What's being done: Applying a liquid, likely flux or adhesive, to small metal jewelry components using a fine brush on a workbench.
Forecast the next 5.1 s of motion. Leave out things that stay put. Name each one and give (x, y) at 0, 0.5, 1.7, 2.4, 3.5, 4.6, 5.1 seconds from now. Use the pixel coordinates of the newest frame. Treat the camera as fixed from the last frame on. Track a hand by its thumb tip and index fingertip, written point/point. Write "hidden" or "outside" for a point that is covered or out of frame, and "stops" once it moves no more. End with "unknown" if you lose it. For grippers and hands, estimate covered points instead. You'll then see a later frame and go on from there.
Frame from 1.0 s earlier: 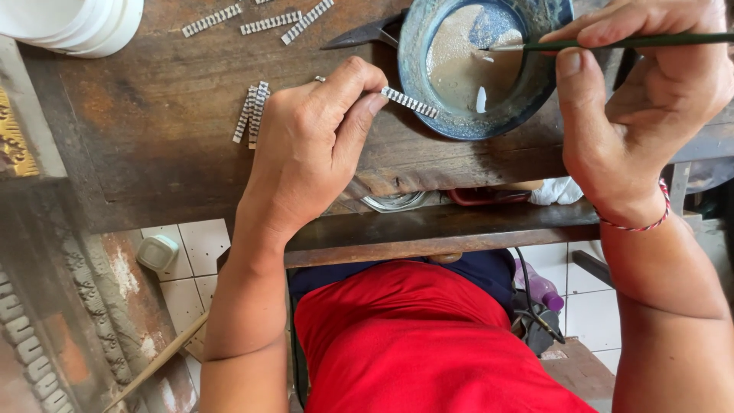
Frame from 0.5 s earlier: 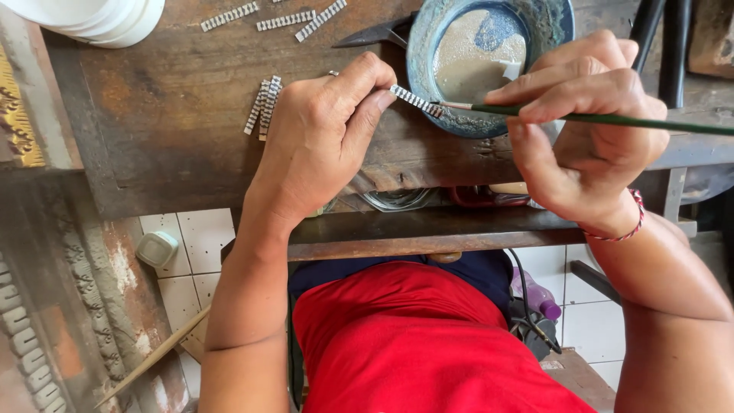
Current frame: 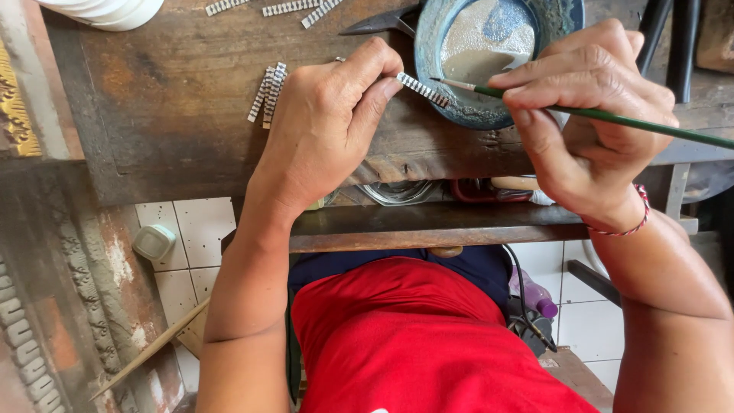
right hand: (521, 92)/(512, 105) (524, 100)/(529, 107) (511, 99)/(514, 108) (512, 97)/(514, 103) (516, 98)/(516, 108) (516, 101)/(521, 110) (517, 101)/(522, 110)

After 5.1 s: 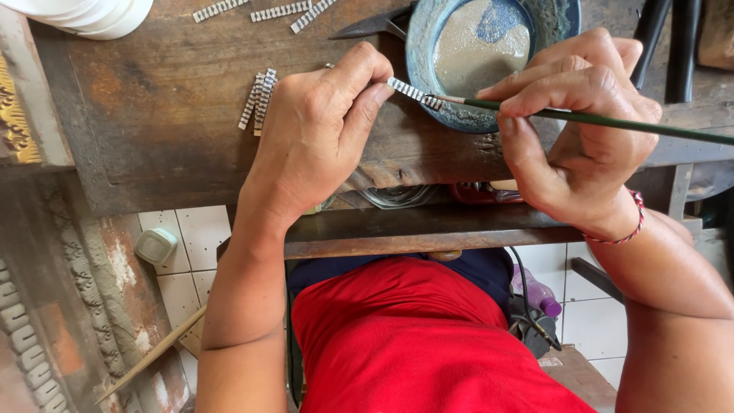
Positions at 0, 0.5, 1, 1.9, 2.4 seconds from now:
fine green paintbrush: (587, 118) (587, 121) (587, 124) (597, 124) (592, 140)
right hand: (510, 106)/(515, 115) (509, 108)/(512, 120) (509, 109)/(511, 119) (526, 107)/(526, 120) (507, 111)/(509, 124)

